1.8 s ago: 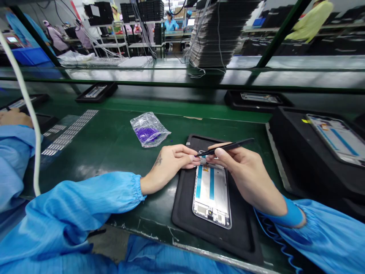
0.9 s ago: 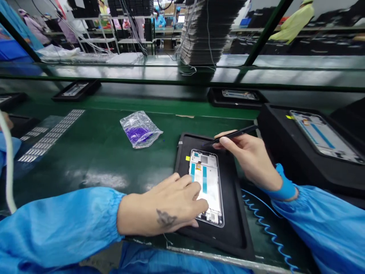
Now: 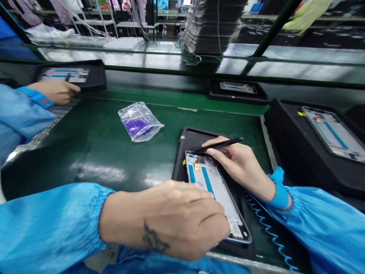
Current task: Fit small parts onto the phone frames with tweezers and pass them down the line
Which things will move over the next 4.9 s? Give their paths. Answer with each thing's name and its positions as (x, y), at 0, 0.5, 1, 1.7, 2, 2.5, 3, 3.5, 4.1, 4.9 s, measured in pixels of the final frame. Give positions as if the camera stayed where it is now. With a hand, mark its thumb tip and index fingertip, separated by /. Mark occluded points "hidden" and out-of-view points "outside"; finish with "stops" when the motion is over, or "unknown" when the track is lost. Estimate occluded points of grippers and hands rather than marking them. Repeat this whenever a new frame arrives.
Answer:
black tweezers: (219, 145) (219, 146) (220, 152) (218, 144) (218, 145) (239, 135) (270, 149) (289, 148) outside (362, 163)
black foam tray: (212, 186) (212, 186) (212, 186) (212, 186) (212, 186) (212, 186) (212, 186) (214, 179) (204, 97) (235, 94)
silver phone frame with blue strips: (214, 193) (214, 193) (214, 194) (213, 194) (213, 194) (207, 192) (208, 174) (210, 168) (204, 92) (232, 90)
black foam tray: (238, 91) (238, 91) (238, 91) (238, 91) (238, 91) (238, 91) (238, 91) (238, 91) (217, 87) (204, 84)
silver phone frame with blue strips: (238, 88) (238, 88) (238, 88) (238, 88) (238, 88) (238, 88) (238, 88) (238, 88) (218, 81) (207, 78)
left hand: (217, 232)/(206, 228) (218, 237)/(206, 230) (217, 231)/(206, 231) (219, 237)/(206, 231) (217, 236)/(205, 230) (207, 232)/(196, 227) (200, 201)/(196, 198) (199, 212)/(193, 210) (197, 122)/(194, 118) (200, 89)/(204, 81)
right hand: (208, 148)/(202, 148) (208, 150)/(202, 150) (208, 154)/(200, 149) (207, 148)/(201, 146) (207, 149)/(202, 148) (222, 139)/(217, 136) (250, 149)/(242, 144) (272, 145)/(259, 140) (343, 150)/(311, 141) unknown

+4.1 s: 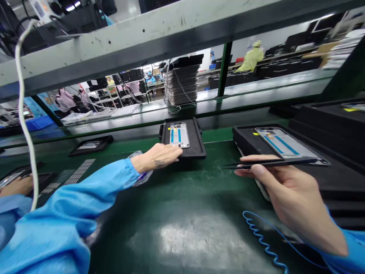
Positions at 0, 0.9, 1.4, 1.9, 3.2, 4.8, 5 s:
black tweezers: (268, 163) (273, 167) (276, 170) (234, 175) (159, 169) (187, 162) (188, 171)
black foam tray: (182, 138) (210, 128) stops
silver phone frame with blue strips: (180, 135) (207, 126) stops
black foam tray: (180, 131) (179, 130) (178, 134) (200, 217) (203, 230) stops
silver phone frame with blue strips: (180, 128) (179, 126) (175, 130) (184, 197) (205, 229) stops
left hand: (178, 159)/(175, 156) (179, 132)/(180, 127) (164, 142)/(167, 141) (217, 271)/(213, 271) (138, 179)/(144, 177) (160, 180)/(159, 182) (169, 186)/(169, 188)

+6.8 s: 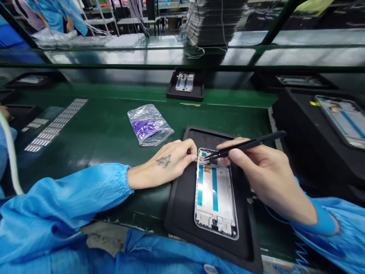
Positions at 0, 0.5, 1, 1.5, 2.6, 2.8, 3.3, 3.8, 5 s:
black tweezers: (244, 145) (235, 146) (231, 147) (245, 137) (234, 146) (234, 148) (233, 144) (235, 141) (237, 142)
silver phone frame with blue strips: (216, 192) (216, 192) (216, 192) (216, 190) (226, 197) (225, 197) (225, 197) (225, 197) (217, 194)
left hand: (196, 155)/(195, 159) (196, 152)/(195, 157) (195, 152)/(195, 159) (212, 226)/(200, 225) (219, 240)/(207, 237) (213, 233)/(206, 237) (212, 230)/(206, 235) (217, 235)/(209, 236) (217, 232)/(208, 234)
right hand: (226, 148)/(218, 147) (218, 147)/(212, 146) (214, 150)/(209, 151) (229, 140)/(225, 141) (222, 148)/(216, 147) (222, 150)/(216, 149) (221, 148)/(215, 146) (222, 145)/(217, 144) (221, 144)/(219, 147)

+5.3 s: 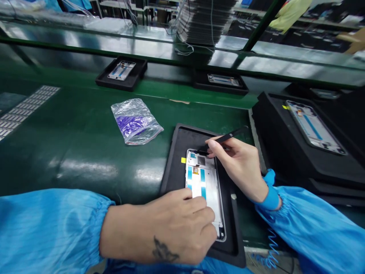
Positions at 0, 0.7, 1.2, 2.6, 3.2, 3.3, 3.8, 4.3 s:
black tweezers: (222, 139) (222, 138) (224, 138) (235, 150) (233, 149) (235, 147) (228, 145) (228, 147)
left hand: (203, 229)/(195, 234) (202, 230)/(192, 233) (202, 227)/(193, 233) (191, 152)/(192, 157) (192, 151)/(193, 156) (191, 149)/(194, 147) (201, 235)/(188, 233) (206, 252)/(189, 242)
right hand: (208, 141)/(207, 144) (207, 141)/(207, 145) (209, 141)/(207, 144) (217, 151)/(211, 148) (215, 149)/(209, 148) (219, 146)/(213, 145) (215, 147)/(208, 147) (214, 149)/(207, 148)

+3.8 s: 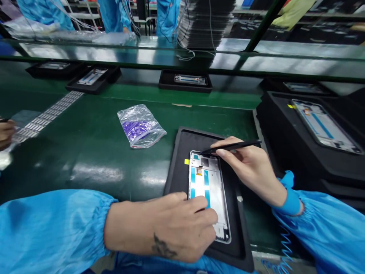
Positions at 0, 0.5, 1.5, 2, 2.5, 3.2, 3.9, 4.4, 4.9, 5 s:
black tweezers: (230, 147) (230, 149) (228, 156) (229, 163) (227, 156) (243, 146) (317, 164) (319, 167) (320, 171) (321, 171)
black foam tray: (207, 193) (207, 193) (207, 193) (207, 193) (207, 193) (209, 192) (218, 85) (213, 80) stops
silver phone frame with blue strips: (208, 193) (210, 195) (208, 197) (208, 197) (208, 197) (206, 193) (223, 81) (222, 73) stops
black foam tray: (186, 81) (186, 81) (186, 81) (186, 81) (186, 81) (186, 81) (186, 81) (163, 75) (151, 71) (149, 73)
silver phone frame with blue strips: (190, 79) (190, 79) (190, 79) (190, 79) (190, 79) (190, 79) (190, 79) (167, 71) (156, 67) (154, 67)
left hand: (206, 238)/(193, 236) (211, 254)/(194, 245) (197, 227)/(196, 221) unknown
right hand: (217, 149)/(211, 149) (216, 151)/(209, 150) (215, 156)/(208, 154) (214, 163)/(207, 155) (213, 158)/(207, 152) (225, 148)/(220, 143) (286, 162)/(276, 154) unknown

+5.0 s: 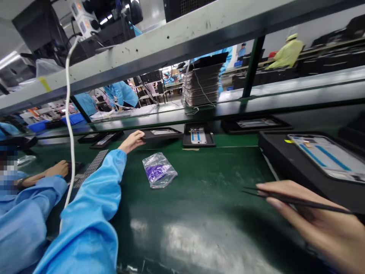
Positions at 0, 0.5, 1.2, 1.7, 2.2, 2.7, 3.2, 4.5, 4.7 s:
black tweezers: (297, 202) (274, 186) (214, 166) (174, 166) (171, 184) (171, 184) (171, 184) (197, 175) (197, 175)
black foam tray: (160, 135) (180, 201) (212, 232) (197, 222) stops
silver phone frame with blue strips: (163, 132) (188, 183) (208, 205) (208, 229) stops
left hand: (146, 131)/(146, 133) (183, 244)/(182, 203) (213, 242)/(206, 227) (155, 176)/(160, 178) (154, 173)/(159, 173) (156, 173)/(158, 175) (156, 174)/(157, 178) (177, 189)/(184, 186) (178, 189)/(186, 185)
right hand: (264, 196)/(256, 188) (257, 184)/(249, 179) (201, 169)/(199, 167) (166, 170)/(165, 170) (169, 183)/(165, 182) (169, 184)/(166, 183) (170, 184)/(166, 184) (188, 179)/(188, 180) (189, 178)/(190, 180)

